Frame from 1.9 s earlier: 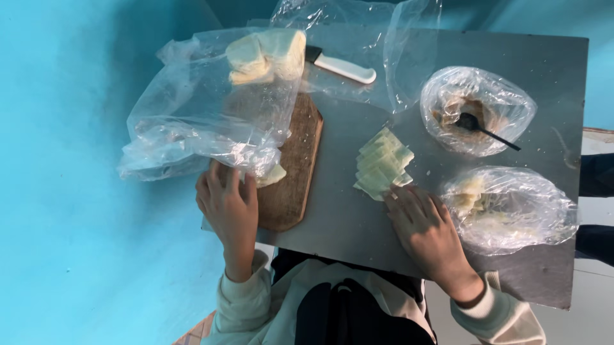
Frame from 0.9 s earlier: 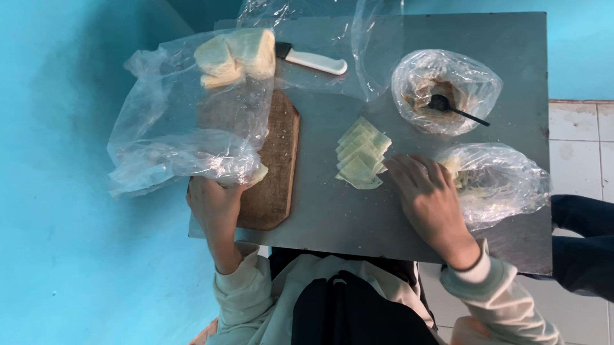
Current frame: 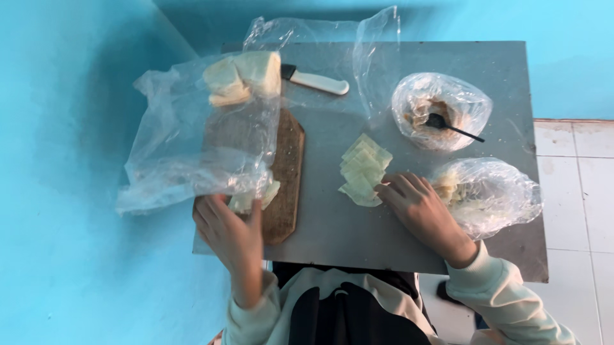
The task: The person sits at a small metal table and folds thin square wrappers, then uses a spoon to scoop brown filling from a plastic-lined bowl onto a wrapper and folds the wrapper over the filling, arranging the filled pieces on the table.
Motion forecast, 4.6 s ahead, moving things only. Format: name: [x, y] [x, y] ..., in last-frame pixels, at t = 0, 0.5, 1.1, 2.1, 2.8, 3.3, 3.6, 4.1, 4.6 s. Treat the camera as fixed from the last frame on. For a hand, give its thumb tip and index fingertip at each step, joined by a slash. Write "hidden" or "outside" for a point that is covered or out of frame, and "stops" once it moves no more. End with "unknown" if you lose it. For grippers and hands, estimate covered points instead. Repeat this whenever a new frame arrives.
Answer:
small stack of square wrappers: [253, 198] [253, 198] [253, 198] [253, 198] [253, 198] [253, 198] [258, 193] [275, 213] [331, 187]
left hand: [263, 196]/[223, 193] [333, 183]/[312, 186] [345, 194]/[343, 180] [346, 187]/[343, 182] [318, 191]/[315, 189] [258, 194]/[224, 195] [263, 192]/[225, 188] [275, 217]/[255, 206] [324, 197]/[315, 174]
right hand: [386, 201]/[378, 187] [399, 203]/[381, 183] [399, 205]/[379, 180] [379, 180]/[390, 177] [378, 182]/[391, 176] [359, 215]/[368, 213] [331, 232]/[338, 229] [338, 232]/[341, 226] [369, 202]/[371, 185]

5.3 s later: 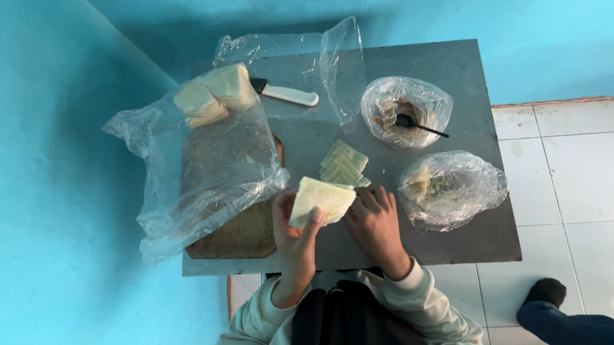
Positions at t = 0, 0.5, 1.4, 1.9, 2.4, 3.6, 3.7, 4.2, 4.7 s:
small stack of square wrappers: [321, 202] [377, 187] [351, 183] [357, 187] [342, 210] [350, 219] [352, 222] [341, 210] [349, 214]
thin square wrapper: hidden hidden hidden hidden hidden [359, 216] [363, 218] [346, 225] [390, 210]
left hand: [317, 211]/[298, 191] [375, 202]/[350, 159] [335, 181]/[358, 157] [330, 189]/[327, 158] [305, 199]/[341, 161] [326, 199]/[354, 176] [332, 201]/[357, 181] [329, 195]/[337, 174] [373, 215]/[373, 210]
right hand: [349, 210]/[351, 201] [395, 191]/[396, 175] [389, 191]/[393, 175] [370, 207]/[382, 193] [372, 223]/[376, 201] [378, 209]/[386, 205] [376, 203]/[381, 198] [363, 227]/[368, 223] [423, 208]/[432, 206]

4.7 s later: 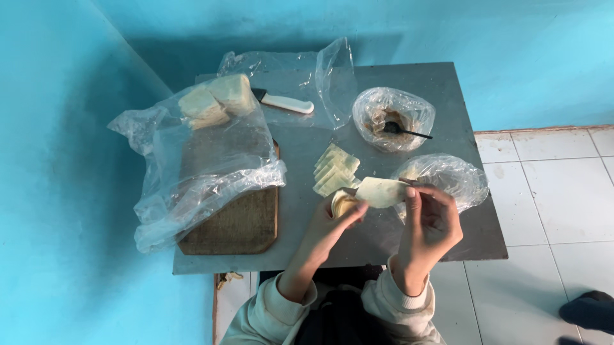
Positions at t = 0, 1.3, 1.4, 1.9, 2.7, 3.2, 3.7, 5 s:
small stack of square wrappers: [342, 203] [294, 258] [292, 258] [318, 205] [313, 202] [311, 202] [313, 201] [321, 203]
thin square wrapper: [381, 193] [354, 274] [354, 272] [346, 195] [337, 199] stops
left hand: [365, 203]/[365, 201] [328, 257]/[320, 265] [329, 257]/[321, 266] [329, 198]/[321, 197] [320, 201]/[308, 206] [319, 198]/[307, 201] [318, 201]/[318, 189] [304, 183]/[333, 163]
right hand: [411, 190]/[419, 188] [392, 280]/[396, 274] [403, 275]/[403, 273] [364, 192]/[369, 180] [351, 200]/[358, 195] [348, 197]/[346, 188] [347, 218]/[325, 195] [337, 211]/[336, 196]

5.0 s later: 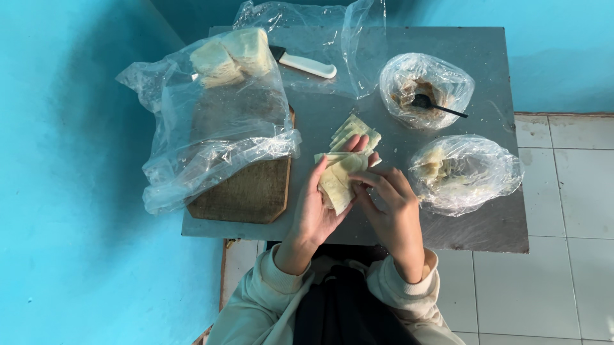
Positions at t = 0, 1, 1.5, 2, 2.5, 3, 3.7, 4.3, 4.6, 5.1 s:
small stack of square wrappers: [340, 179] [347, 182] [347, 178] [337, 173] [306, 197] [248, 185] stops
thin square wrapper: hidden hidden hidden [358, 188] [397, 172] [384, 180] [351, 178] [347, 168] stops
left hand: [323, 155]/[357, 136] [335, 154]/[370, 148] [327, 155]/[358, 148] [334, 169]/[345, 145] [301, 202]/[307, 178] [252, 179]/[230, 172] [344, 186]/[336, 182] [340, 180]/[332, 176] [337, 175]/[332, 171] [338, 178]/[332, 170]
right hand: [356, 189]/[357, 173] [359, 181]/[359, 173] [351, 188]/[359, 176] [360, 193]/[359, 182] [403, 167]/[406, 160] [371, 171]/[374, 163] [361, 185]/[367, 177] [358, 181]/[367, 175] stops

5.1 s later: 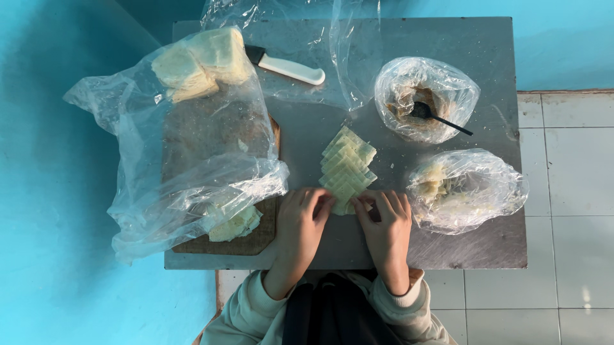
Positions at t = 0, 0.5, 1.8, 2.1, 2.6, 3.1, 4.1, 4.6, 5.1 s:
left hand: [332, 202]/[326, 194] [343, 211]/[343, 201] [395, 226]/[415, 196] [396, 225]/[415, 196] [395, 226]/[414, 195] [366, 244]/[366, 210] [335, 223]/[337, 188] [333, 224]/[339, 191] [330, 222]/[347, 191]
right hand: [354, 202]/[362, 197] [453, 210]/[448, 191] [455, 209]/[443, 197] [467, 203]/[450, 197] [470, 208]/[454, 195] [442, 217]/[430, 194] [356, 213]/[343, 185] [363, 203]/[336, 183] [367, 198]/[333, 180]

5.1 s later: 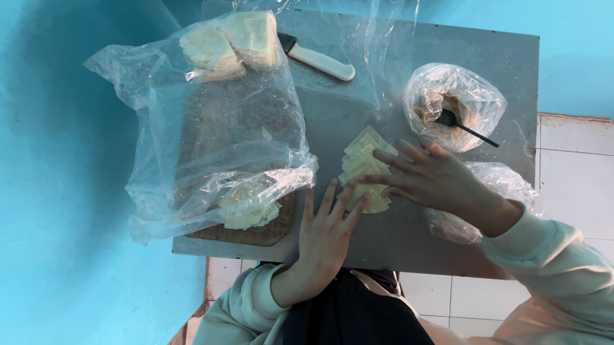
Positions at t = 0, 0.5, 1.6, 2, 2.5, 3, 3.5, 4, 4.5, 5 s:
left hand: [345, 219]/[367, 190] [344, 219]/[366, 190] [346, 219]/[357, 188] [345, 217]/[353, 185] [347, 214]/[353, 187] [346, 201]/[351, 169] [351, 206]/[364, 180] [340, 196]/[337, 169] [342, 197]/[341, 170] [344, 196]/[348, 166]
right hand: [386, 199]/[355, 177] [385, 180]/[361, 156] [379, 176]/[360, 151] [384, 161]/[364, 139] [393, 182]/[378, 149] [398, 203]/[389, 164] [492, 241]/[477, 210] [450, 224]/[455, 202] [451, 223]/[471, 204] [406, 179]/[390, 154]

